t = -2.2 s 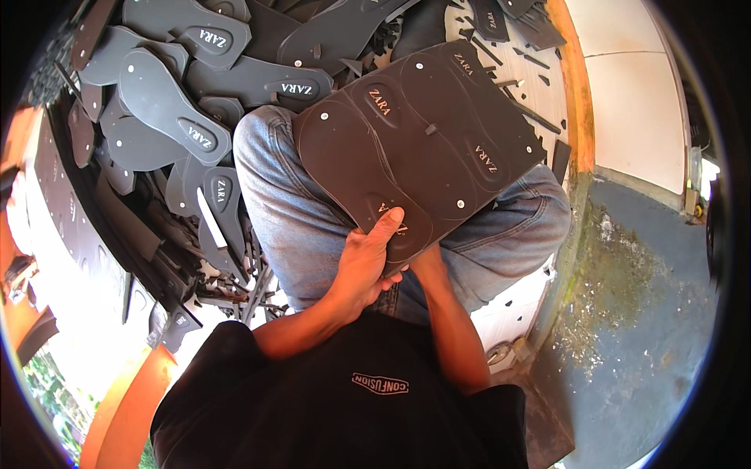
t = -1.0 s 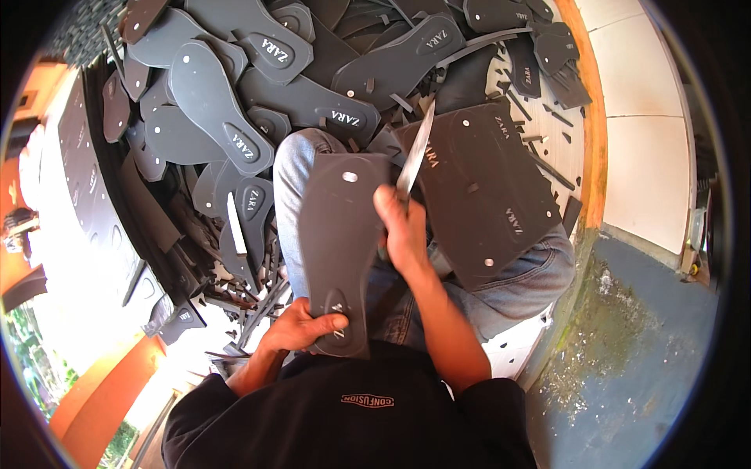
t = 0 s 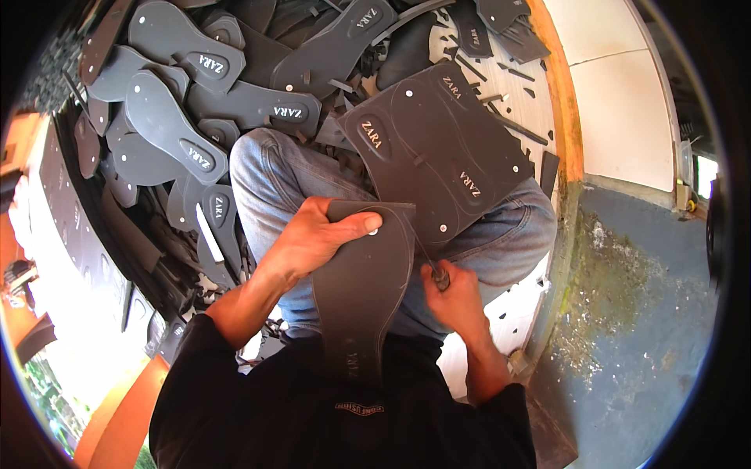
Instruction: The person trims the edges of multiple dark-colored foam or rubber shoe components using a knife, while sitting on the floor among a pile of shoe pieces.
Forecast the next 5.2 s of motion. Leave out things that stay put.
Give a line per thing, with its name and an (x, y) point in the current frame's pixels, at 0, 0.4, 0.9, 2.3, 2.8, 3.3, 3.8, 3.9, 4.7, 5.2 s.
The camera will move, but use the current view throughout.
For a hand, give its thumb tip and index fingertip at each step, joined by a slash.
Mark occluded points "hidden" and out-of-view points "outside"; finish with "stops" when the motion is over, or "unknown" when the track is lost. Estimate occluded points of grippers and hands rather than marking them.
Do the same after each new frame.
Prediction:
dark ZARA foam sole: (361, 287) (372, 287) (371, 170) (361, 212) (376, 210) (360, 229) (347, 284) (350, 284) (348, 238) (369, 181)
gray-bladed trimming knife: (429, 258) (466, 157) (509, 199) (471, 227) (456, 280) (462, 209) (419, 249) (419, 250) (466, 190) (454, 267)
left hand: (378, 217)/(379, 222) (390, 209)/(396, 213) (420, 194)/(428, 201) (405, 245)/(410, 243) (413, 247)/(415, 250) (393, 277)/(394, 266) (349, 189)/(351, 200) (359, 197)/(359, 208) (288, 164)/(295, 165) (405, 214)/(406, 221)
right hand: (423, 267)/(437, 280) (431, 200)/(433, 215) (460, 208)/(454, 223) (456, 242)/(460, 256) (446, 288)/(452, 298) (428, 241)/(426, 254) (405, 265)/(424, 283) (407, 262)/(427, 282) (438, 213)/(445, 234) (442, 277)/(450, 297)

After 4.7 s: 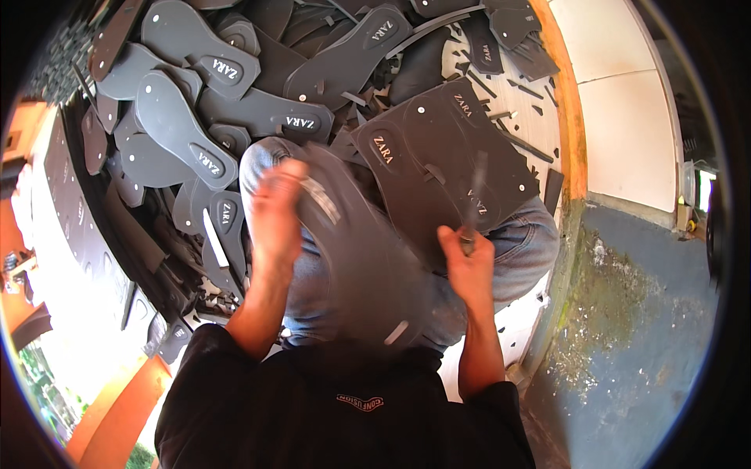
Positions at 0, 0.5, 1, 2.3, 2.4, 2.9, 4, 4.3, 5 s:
dark foam sheet with ZARA sole outlines: (444, 166) (444, 166) (444, 166) (464, 147) (459, 149) (461, 189) (414, 199) (417, 208) (418, 208)
dark ZARA foam sole: (358, 252) (381, 197) (366, 204) hidden hidden hidden hidden hidden hidden
gray-bladed trimming knife: (474, 209) (457, 283) (439, 288) (541, 298) (541, 293) (517, 298) (530, 212) (444, 312) (434, 314)
left hand: (301, 177)/(308, 177) (414, 231)/(414, 238) (404, 247)/(406, 253) (379, 218)/(405, 211) (372, 221)/(400, 212) (382, 243)/(396, 236) (378, 243)/(383, 236) (381, 254)/(382, 247) (384, 256)/(383, 247)
right hand: (445, 230)/(451, 251) (446, 292)/(453, 311) (431, 295)/(438, 305) (507, 278)/(499, 298) (509, 276)/(501, 296) (481, 294)/(477, 313) (486, 229)/(475, 236) (429, 325)/(437, 339) (426, 325)/(430, 336)

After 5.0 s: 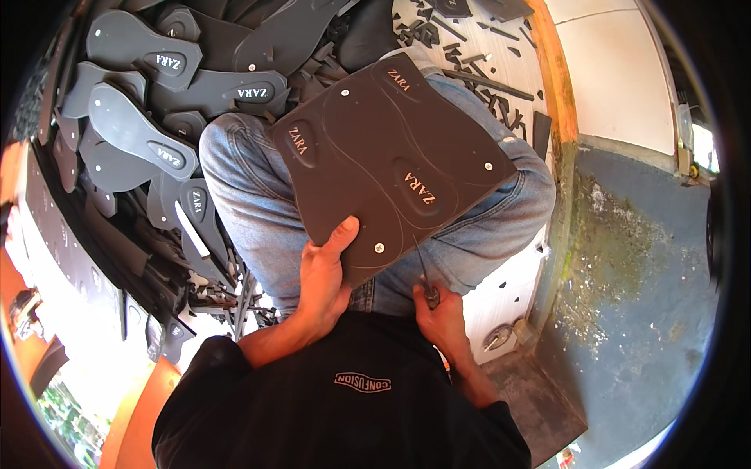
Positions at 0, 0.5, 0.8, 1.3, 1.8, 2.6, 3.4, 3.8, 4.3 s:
dark foam sheet with ZARA sole outlines: (387, 162) (367, 153) (364, 153) (359, 154) (348, 153) (337, 152) (343, 138) (380, 95) (380, 95)
dark ZARA foam sole: hidden hidden hidden hidden hidden hidden hidden (346, 220) (323, 218)
gray-bladed trimming knife: (425, 276) (415, 262) (406, 250) (399, 240) (363, 187) (329, 153) (311, 100) (302, 72) (474, 104)
left hand: (354, 219)/(356, 209) (348, 222)/(350, 213) (344, 224)/(346, 212) (342, 225)/(343, 213) (340, 227)/(340, 214) (342, 226)/(342, 213) (353, 213)/(359, 203) (356, 290)/(361, 263) (230, 205)/(270, 202)
right hand: (417, 288)/(424, 300) (408, 272)/(415, 282) (401, 262)/(408, 267) (395, 250)/(398, 244) (372, 232)/(373, 205) (348, 198)/(353, 174) (318, 177)/(328, 157) (304, 132)/(310, 128) (433, 142)/(426, 152)

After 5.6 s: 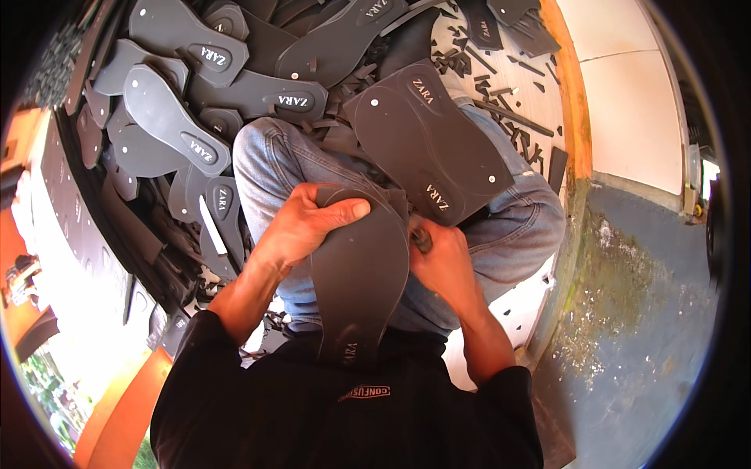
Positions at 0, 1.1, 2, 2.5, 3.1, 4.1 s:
dark ZARA foam sole: (358, 276) (375, 167) (359, 198) (339, 242) (355, 277) (393, 165)
gray-bladed trimming knife: (415, 231) (508, 184) (438, 221) (421, 265) (425, 254) (488, 223)
left hand: (367, 205)/(370, 212) (424, 228)/(424, 213) (387, 256)/(391, 248) (302, 166)/(313, 171) (383, 213)/(388, 216) (444, 169)/(448, 188)
right hand: (409, 238)/(416, 239) (454, 203)/(456, 220) (426, 229)/(431, 237) (399, 294)/(407, 302) (414, 253)/(427, 266) (465, 231)/(473, 259)

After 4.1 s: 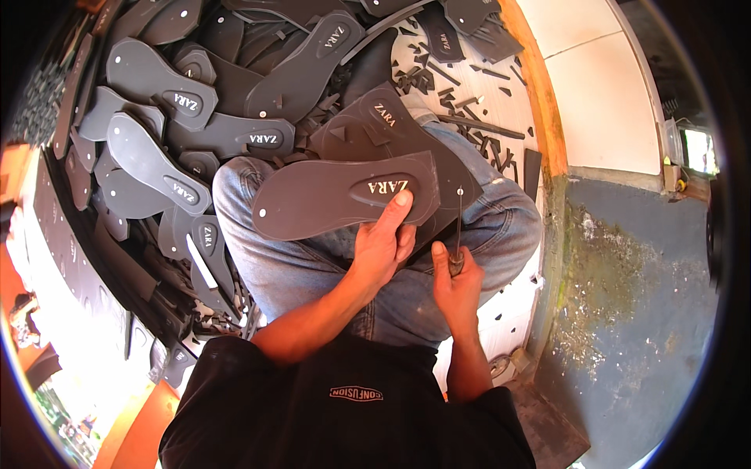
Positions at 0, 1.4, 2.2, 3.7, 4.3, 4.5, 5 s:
dark ZARA foam sole: (346, 197) (348, 231) (331, 240) (95, 56) stops
gray-bladed trimming knife: (458, 234) (440, 283) (444, 232) (338, 220) (350, 240) (345, 213) (354, 208)
shiny knife with black handle: (208, 276) (208, 276) (208, 276) (349, 221) (349, 228) (351, 212) (355, 210)
left hand: (403, 191)/(411, 208) (393, 268)/(400, 264) (381, 308)/(384, 279) (314, 262)/(319, 262) (309, 276)/(313, 273) (306, 257)/(298, 246) (323, 262)/(314, 248)
right hand: (435, 246)/(448, 271) (430, 295)/(439, 308) (422, 256)/(428, 267) (367, 250)/(373, 249) (361, 254)/(371, 255) (376, 241)/(377, 255) (371, 238)/(365, 253)

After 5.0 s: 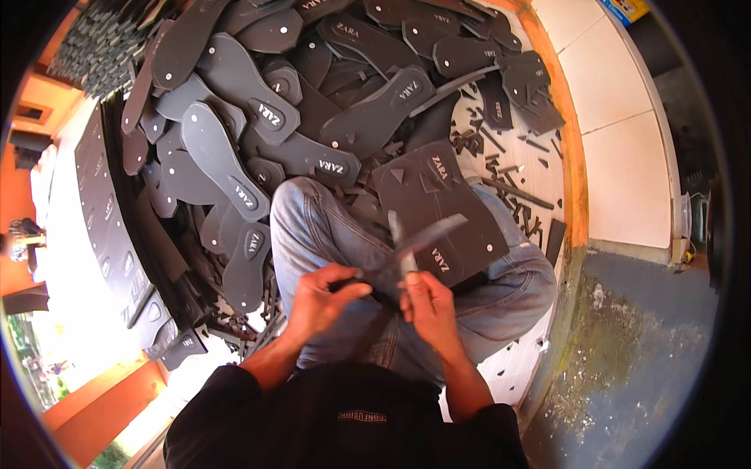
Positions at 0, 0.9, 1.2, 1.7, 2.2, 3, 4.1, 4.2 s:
dark foam sheet with ZARA sole outlines: (440, 211) (440, 211) (440, 211) (440, 211) (442, 217) (404, 250) (409, 254) (411, 252)
gray-bladed trimming knife: (402, 249) (411, 248) (437, 249) (505, 287) (504, 294) (500, 316) (451, 336) (450, 334)
shiny knife with black handle: (405, 250) (347, 251) (256, 240) (247, 255) (263, 279) stops
left hand: (364, 289)/(358, 275) (321, 281)/(322, 285) (256, 263)/(249, 261) (252, 264)/(245, 255) (433, 249)/(439, 250) (389, 278)/(388, 271) (394, 279)/(396, 281) (394, 277)/(395, 279)
right hand: (411, 277)/(402, 289) (425, 272)/(422, 281) (445, 276)/(431, 287) (479, 301)/(487, 294) (476, 312)/(484, 303) (469, 327)/(476, 320) (439, 350)/(440, 346) (439, 348)/(441, 345)

